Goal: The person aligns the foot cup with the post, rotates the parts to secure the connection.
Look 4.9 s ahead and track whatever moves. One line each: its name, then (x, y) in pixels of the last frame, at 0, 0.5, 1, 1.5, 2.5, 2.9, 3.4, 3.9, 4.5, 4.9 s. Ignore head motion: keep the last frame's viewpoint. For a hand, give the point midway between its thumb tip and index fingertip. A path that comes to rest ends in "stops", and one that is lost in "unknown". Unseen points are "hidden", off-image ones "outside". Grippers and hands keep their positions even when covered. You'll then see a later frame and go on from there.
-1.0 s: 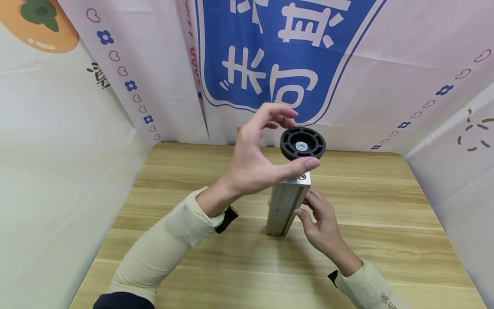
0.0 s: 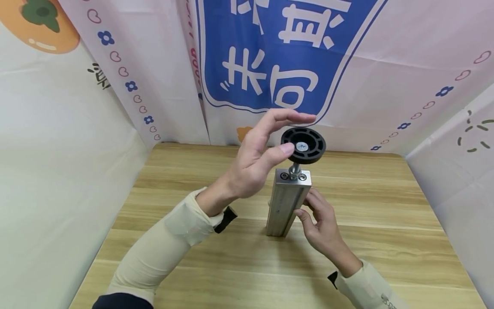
left hand: (292, 132) (299, 141) (296, 138) (289, 134) (294, 138) (288, 134) (291, 135) (298, 139) (293, 135) (291, 132)

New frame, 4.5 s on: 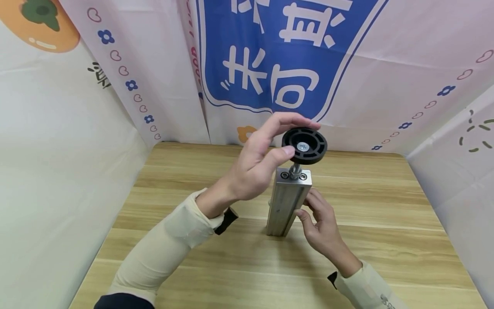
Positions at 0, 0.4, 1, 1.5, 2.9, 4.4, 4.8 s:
left hand: (294, 135) (292, 131) (302, 140) (295, 136) (303, 140) (302, 140) (298, 140)

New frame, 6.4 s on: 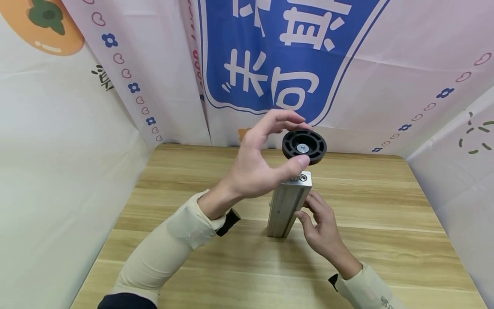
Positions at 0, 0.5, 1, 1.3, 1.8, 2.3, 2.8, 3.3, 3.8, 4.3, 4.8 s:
left hand: (298, 139) (298, 136) (301, 140) (300, 139) (297, 137) (295, 134) (299, 141) (295, 139) (286, 131) (297, 138) (294, 138)

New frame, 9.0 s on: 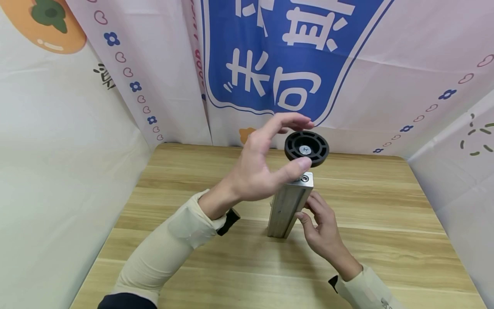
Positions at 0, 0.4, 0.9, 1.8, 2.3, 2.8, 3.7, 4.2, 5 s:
left hand: (301, 141) (303, 144) (301, 143) (303, 145) (300, 142) (291, 138) (299, 142) (292, 138) (300, 148)

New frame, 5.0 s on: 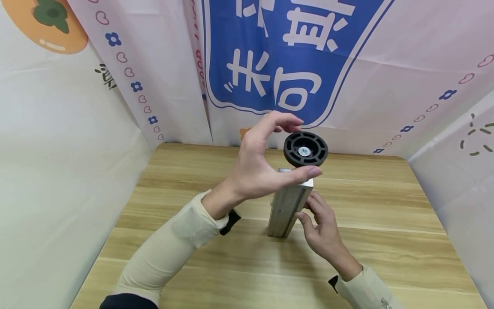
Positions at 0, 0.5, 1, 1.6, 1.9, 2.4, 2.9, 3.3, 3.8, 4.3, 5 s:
black threaded foot cup: (306, 150) (304, 148) (306, 148) (306, 150) (307, 150) (305, 149) (304, 148) (303, 147) (285, 139) (257, 136) (225, 153)
left hand: (301, 148) (296, 142) (291, 138) (302, 145) (300, 142) (296, 144) (293, 143) (289, 143) (271, 135) (242, 135) (210, 153)

